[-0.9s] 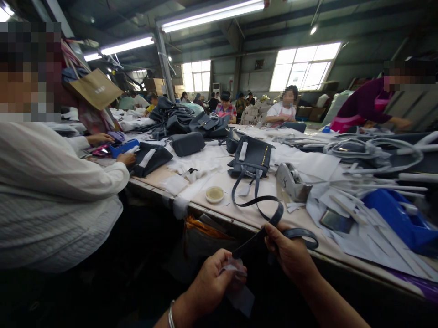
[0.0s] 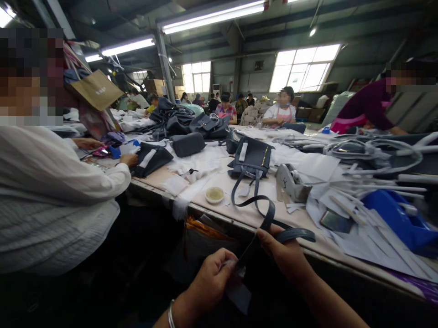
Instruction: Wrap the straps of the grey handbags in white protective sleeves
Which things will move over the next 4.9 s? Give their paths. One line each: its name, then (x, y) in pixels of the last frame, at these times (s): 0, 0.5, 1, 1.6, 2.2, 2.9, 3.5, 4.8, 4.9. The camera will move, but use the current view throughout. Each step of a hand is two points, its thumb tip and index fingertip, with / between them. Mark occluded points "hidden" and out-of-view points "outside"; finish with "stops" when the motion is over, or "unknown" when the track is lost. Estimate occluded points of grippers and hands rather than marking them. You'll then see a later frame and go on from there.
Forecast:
grey handbag with long straps: (251, 159) (251, 160) (250, 160) (250, 160) (250, 160) (250, 159) (250, 159) (249, 169) (248, 169)
small white wrapping piece: (237, 285) (234, 275) (232, 271) (236, 277) (232, 277) (231, 272) (229, 272) (236, 272) (237, 272)
left hand: (238, 261)/(240, 267) (235, 250)/(238, 249) (230, 246)/(230, 235) (233, 249)/(233, 245) (233, 256)/(234, 256) (238, 250)/(236, 257) (238, 248)/(234, 254) (246, 254)/(249, 265) (243, 255)/(247, 256)
right hand: (257, 231)/(259, 240) (257, 231)/(262, 247) (250, 234)/(255, 250) (255, 232)/(260, 247) (257, 232)/(261, 246) (254, 227)/(249, 229) (242, 230)/(244, 240) (244, 246)/(244, 253) (245, 245)/(246, 252)

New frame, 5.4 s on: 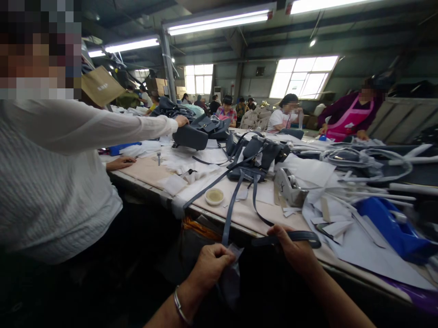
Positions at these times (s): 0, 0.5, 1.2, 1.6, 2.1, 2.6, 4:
small white wrapping piece: (231, 272) (233, 276) (231, 274) (227, 274) (231, 262) (233, 264) (232, 268)
left hand: (233, 257)/(233, 261) (237, 259)/(236, 266) (236, 259)/(239, 265) (235, 257)/(236, 263) (235, 245)/(238, 251) (233, 244)/(237, 237) (233, 245)/(231, 247)
right hand: (274, 225)/(269, 235) (259, 229)/(257, 241) (266, 220)/(251, 227) (263, 226)/(247, 229) (242, 244)/(234, 243) (242, 250)/(239, 251) (235, 254)/(237, 260)

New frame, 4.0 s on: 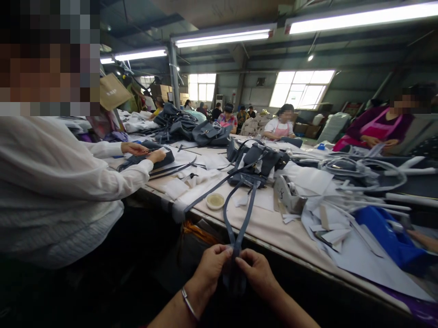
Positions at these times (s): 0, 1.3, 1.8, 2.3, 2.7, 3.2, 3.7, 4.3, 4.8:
grey handbag with long straps: (248, 179) (250, 163) (252, 163) (252, 167) (253, 166) (254, 166) (252, 170) stops
right hand: (236, 257)/(238, 264) (252, 183)/(253, 189) (248, 175)/(246, 181) (247, 175)/(245, 176) (255, 169)/(254, 172) (255, 174)/(252, 172) (253, 174)/(251, 176) (257, 178)/(255, 180) (257, 175)/(255, 179)

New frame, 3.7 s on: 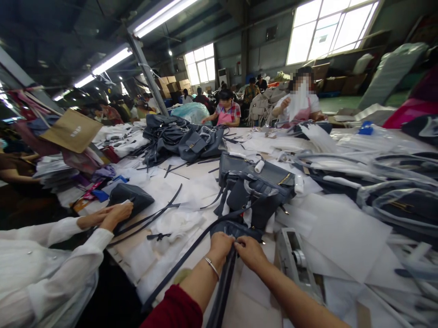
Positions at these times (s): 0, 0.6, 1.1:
right hand: (236, 244)/(235, 247) (246, 247)/(243, 249) (246, 237)/(244, 240)

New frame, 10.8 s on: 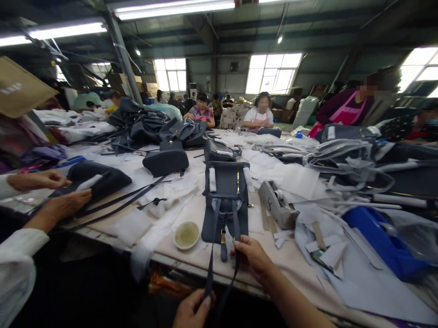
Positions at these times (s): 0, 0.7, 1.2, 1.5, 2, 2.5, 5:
grey handbag with long straps: (226, 202) (226, 227) (228, 268) (227, 263) (225, 253) (225, 243) hidden
long white protective sleeve: hidden (141, 269) (141, 269) (141, 269) (141, 269) (141, 269) (147, 249)
right hand: (234, 241)/(234, 246) outside outside outside (263, 313)/(255, 301) (262, 301)/(260, 289) unknown

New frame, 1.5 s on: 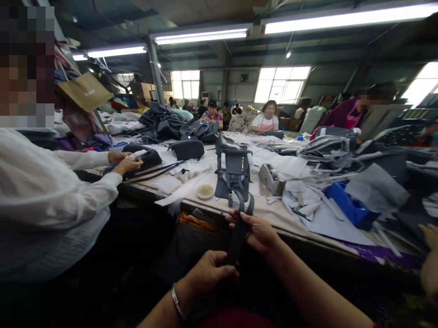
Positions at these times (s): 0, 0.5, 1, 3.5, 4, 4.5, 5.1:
long white protective sleeve: (183, 191) (183, 191) (183, 191) (181, 192) (182, 192) (204, 214) (207, 213)
left hand: (238, 272)/(238, 270) (230, 247)/(230, 257) (226, 248)/(227, 255) (167, 206)/(166, 209) (172, 200)/(172, 206) (214, 239)/(212, 246) (217, 241)/(218, 246)
right hand: (240, 215)/(237, 211) (250, 201)/(246, 198) (251, 204)/(250, 198) unknown

